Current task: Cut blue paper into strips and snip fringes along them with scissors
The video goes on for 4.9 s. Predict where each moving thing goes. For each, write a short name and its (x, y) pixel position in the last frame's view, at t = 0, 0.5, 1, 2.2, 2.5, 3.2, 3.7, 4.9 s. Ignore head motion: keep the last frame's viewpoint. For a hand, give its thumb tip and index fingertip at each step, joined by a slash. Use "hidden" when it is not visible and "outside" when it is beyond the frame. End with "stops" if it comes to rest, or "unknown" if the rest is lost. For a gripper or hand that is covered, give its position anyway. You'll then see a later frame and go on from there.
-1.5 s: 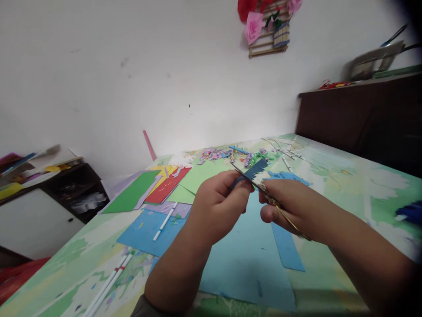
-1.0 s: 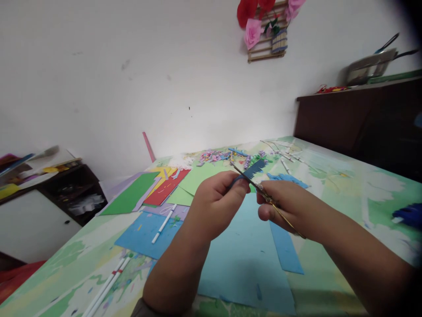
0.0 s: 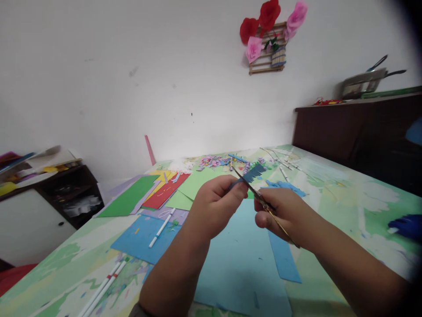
right hand: (253, 218)/(263, 216) (252, 218)/(254, 212) (244, 217)/(256, 215) (250, 217)/(258, 213) (245, 218)/(260, 215) (251, 218)/(256, 215) (246, 220)/(256, 213) (250, 220)/(255, 207)

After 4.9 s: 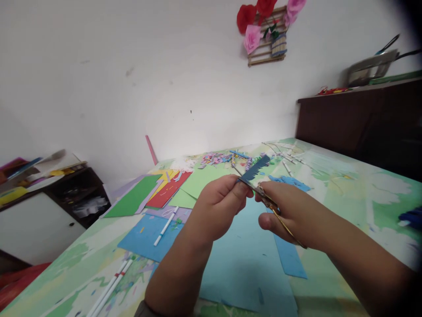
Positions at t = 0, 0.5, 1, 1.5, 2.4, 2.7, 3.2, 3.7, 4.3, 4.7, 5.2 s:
small fringed blue paper strip: (254, 170) (257, 173) (258, 176) (263, 177) (258, 168) (260, 171) (261, 171) (261, 172) stops
left hand: (247, 181)/(250, 199) (248, 184)/(250, 202) (250, 187)/(251, 205) (253, 188)/(253, 208) (251, 184)/(254, 200) (250, 185)/(254, 201) (251, 187)/(255, 203) (249, 184)/(248, 203) (253, 188)/(253, 211) (252, 184)/(255, 204) (251, 185)/(252, 201)
right hand: (252, 219)/(257, 205) (246, 215)/(266, 208) (249, 219)/(263, 207) (253, 216)/(261, 206) (252, 207)/(264, 202) (253, 212)/(264, 206) (249, 215)/(262, 208) (246, 214)/(259, 209) (249, 215)/(259, 207) (250, 215)/(262, 208) (248, 213)/(263, 205)

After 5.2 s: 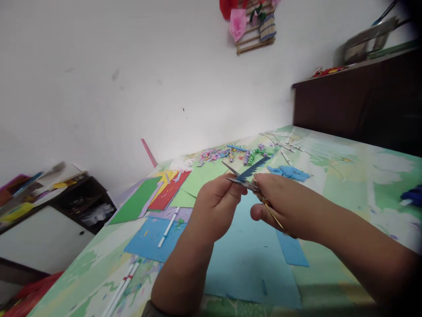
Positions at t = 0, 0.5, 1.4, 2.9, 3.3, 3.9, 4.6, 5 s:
small fringed blue paper strip: (252, 170) (248, 169) (241, 164) (253, 170) (250, 164) (251, 164) (248, 163) (246, 163)
left hand: (242, 181)/(245, 197) (238, 180)/(239, 198) (231, 184)/(229, 200) (235, 187)/(239, 202) (239, 183)/(248, 197) (238, 181)/(239, 200) (237, 180)/(243, 193) (237, 180)/(239, 196)

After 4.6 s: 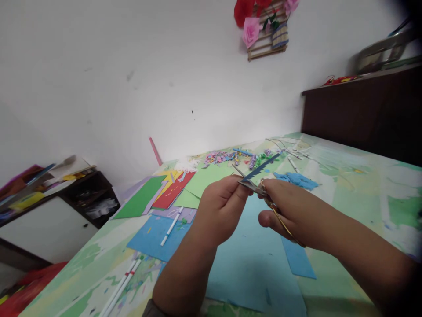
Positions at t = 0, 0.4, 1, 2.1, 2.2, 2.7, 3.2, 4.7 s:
gold-handled scissors: (268, 199) (267, 196) (269, 197) (304, 162) (296, 165) (288, 167) (279, 180) (284, 190)
small fringed blue paper strip: (260, 167) (259, 167) (257, 167) (269, 171) (265, 174) (247, 177) (254, 184) (256, 186)
left hand: (249, 183)/(254, 196) (248, 183)/(249, 200) (243, 187)/(247, 199) (255, 182)/(259, 165) (256, 183)/(262, 169) (247, 171)/(241, 166) (252, 176)/(249, 168) (259, 186)/(266, 189)
right hand: (250, 214)/(266, 205) (248, 214)/(267, 204) (251, 213)/(272, 206) (278, 164)/(281, 174) (274, 165)/(276, 174) (269, 174)/(276, 182) (264, 193)/(280, 192) (270, 205)/(291, 201)

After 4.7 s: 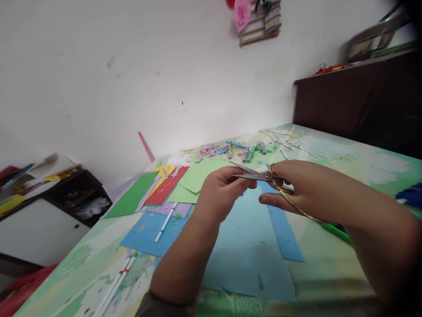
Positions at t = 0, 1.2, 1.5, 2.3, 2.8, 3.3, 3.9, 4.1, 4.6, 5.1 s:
gold-handled scissors: (274, 181) (277, 185) (278, 183) (277, 185) (277, 187) (284, 176) (265, 161) (275, 152) (312, 151) (374, 163)
small fringed blue paper strip: (247, 179) hidden hidden hidden hidden (244, 185) (248, 175) (256, 164) hidden hidden
left hand: (250, 179)/(257, 181) (255, 189)/(262, 191) (250, 182)/(257, 186) (256, 187)/(264, 188) (257, 189)/(262, 189) (247, 174)/(251, 179) (248, 170)/(251, 170) (240, 168)/(239, 165) (248, 195)/(238, 190) (265, 181)/(262, 178)
right hand: (261, 197)/(282, 192) (269, 209)/(291, 194) (273, 209)/(284, 193) (268, 209)/(286, 194) (269, 208)/(297, 196) (276, 197)/(285, 183) (247, 176)/(251, 171) (258, 162)/(259, 161) (303, 156)/(309, 163) (349, 162)/(358, 176)

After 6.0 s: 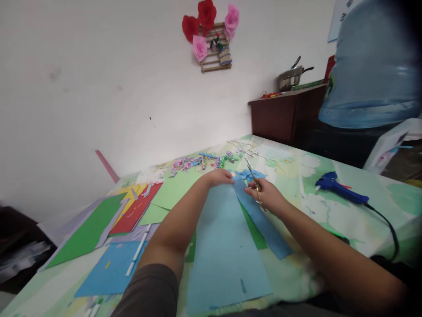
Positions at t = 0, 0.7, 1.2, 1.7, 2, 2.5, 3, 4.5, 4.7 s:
gold-handled scissors: (256, 184) (265, 164) (258, 165) (256, 168) (250, 172) (246, 181) (238, 197) (234, 192) (233, 191)
long blue paper strip with a tab: (258, 214) (258, 194) (252, 195) (242, 198) (239, 205) (226, 206) (223, 208) (222, 217) (222, 218)
left hand: (234, 182)/(232, 183) (224, 167)/(222, 168) (236, 170)/(237, 171) (232, 171)/(234, 170) (236, 178)/(232, 168) (211, 170)/(209, 171) (213, 176)/(210, 172) (218, 180)/(214, 176) (217, 180)/(214, 176)
right hand: (245, 189)/(250, 187) (251, 167)/(255, 168) (245, 169)/(249, 170) (239, 174)/(246, 175) (234, 187)/(235, 185) (237, 181)/(241, 192) (226, 195)/(231, 204) (219, 197)/(231, 201) (218, 198)/(234, 202)

